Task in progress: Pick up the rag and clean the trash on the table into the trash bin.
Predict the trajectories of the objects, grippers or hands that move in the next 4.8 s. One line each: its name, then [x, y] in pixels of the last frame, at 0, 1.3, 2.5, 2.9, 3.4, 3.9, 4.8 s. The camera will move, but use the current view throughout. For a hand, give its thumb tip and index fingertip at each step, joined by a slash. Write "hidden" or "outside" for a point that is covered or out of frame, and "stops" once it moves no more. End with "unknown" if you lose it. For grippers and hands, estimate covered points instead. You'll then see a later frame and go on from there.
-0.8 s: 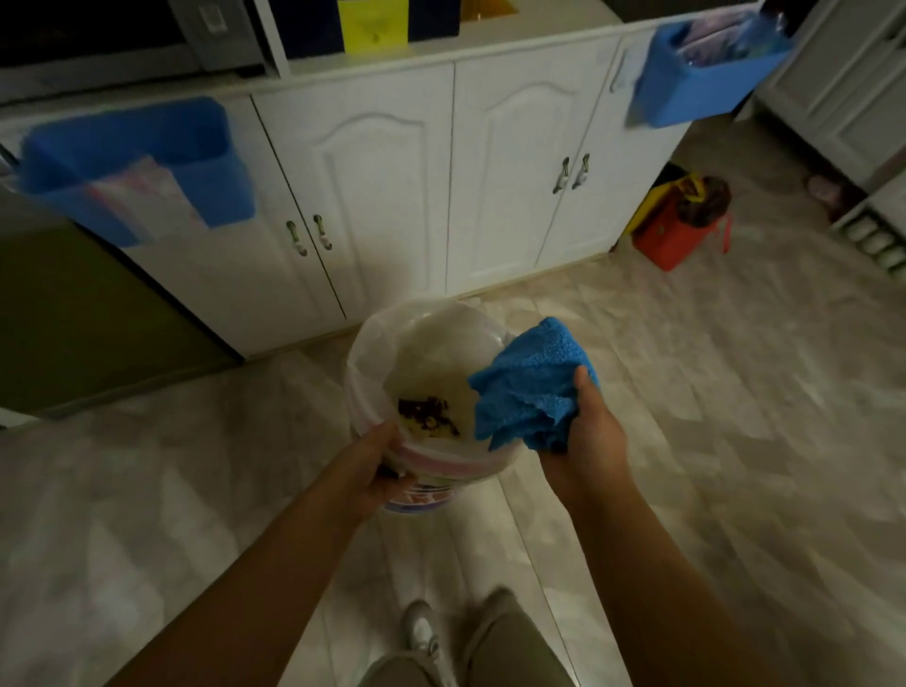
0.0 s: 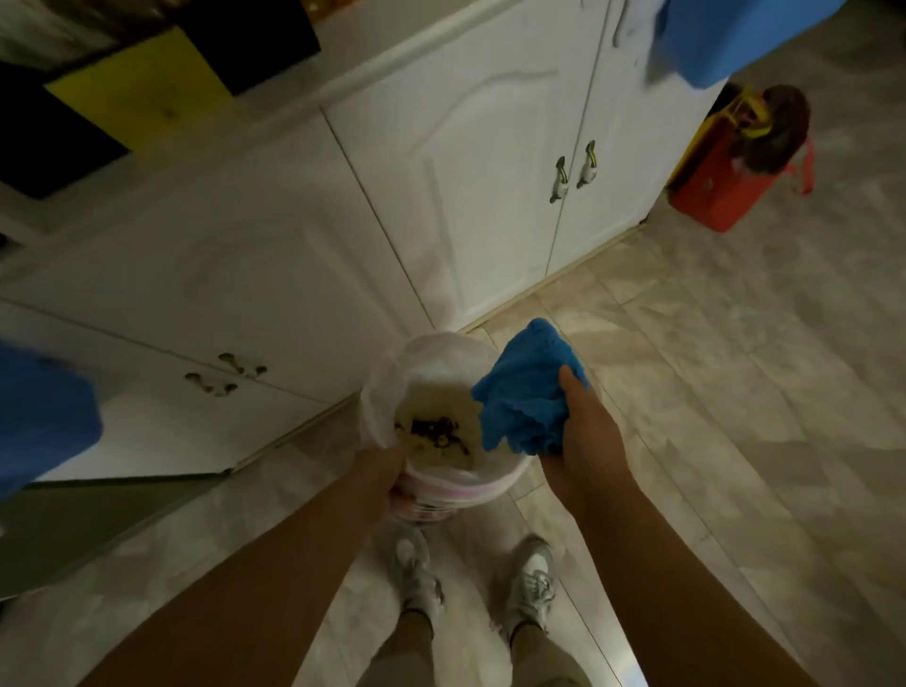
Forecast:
blue rag: [528, 390] [504, 385] [892, 193] hidden hidden hidden hidden
trash bin with white liner: [442, 422] [454, 368] [478, 425] [478, 425] hidden hidden hidden
left hand: [408, 460]/[406, 459] [435, 416]/[433, 408] outside unknown
right hand: [561, 369]/[534, 367] [523, 381]/[510, 378] outside unknown

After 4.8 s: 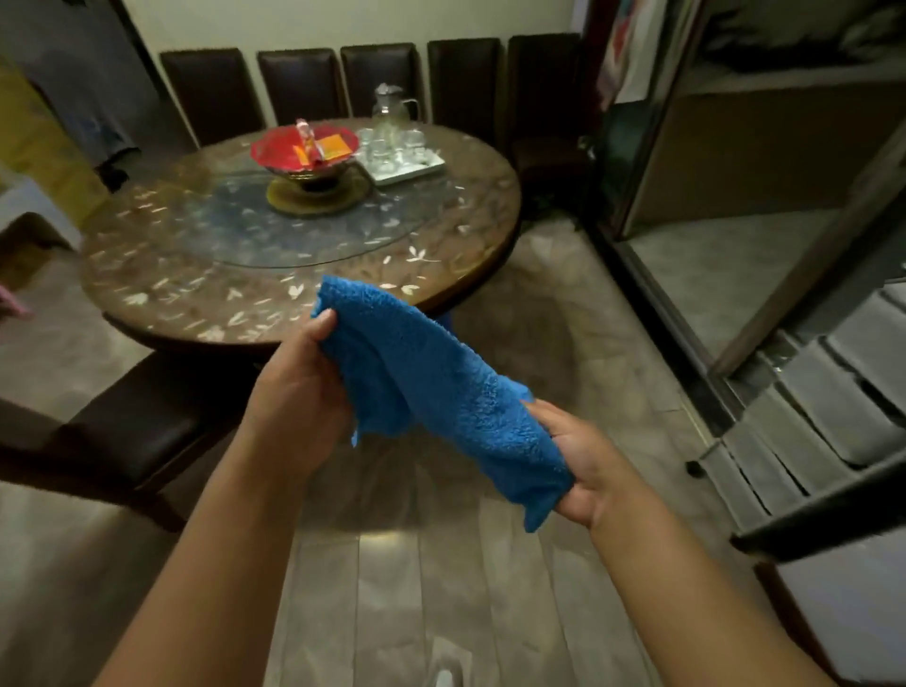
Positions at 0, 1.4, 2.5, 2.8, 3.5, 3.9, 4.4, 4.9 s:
blue rag: [439, 385] [898, 233] outside outside outside outside outside outside
left hand: [344, 317]/[380, 300] [783, 202]/[797, 180] [876, 84]/[877, 94] [896, 71]/[882, 88] outside outside outside outside
right hand: [510, 402]/[491, 400] outside outside outside outside outside outside outside

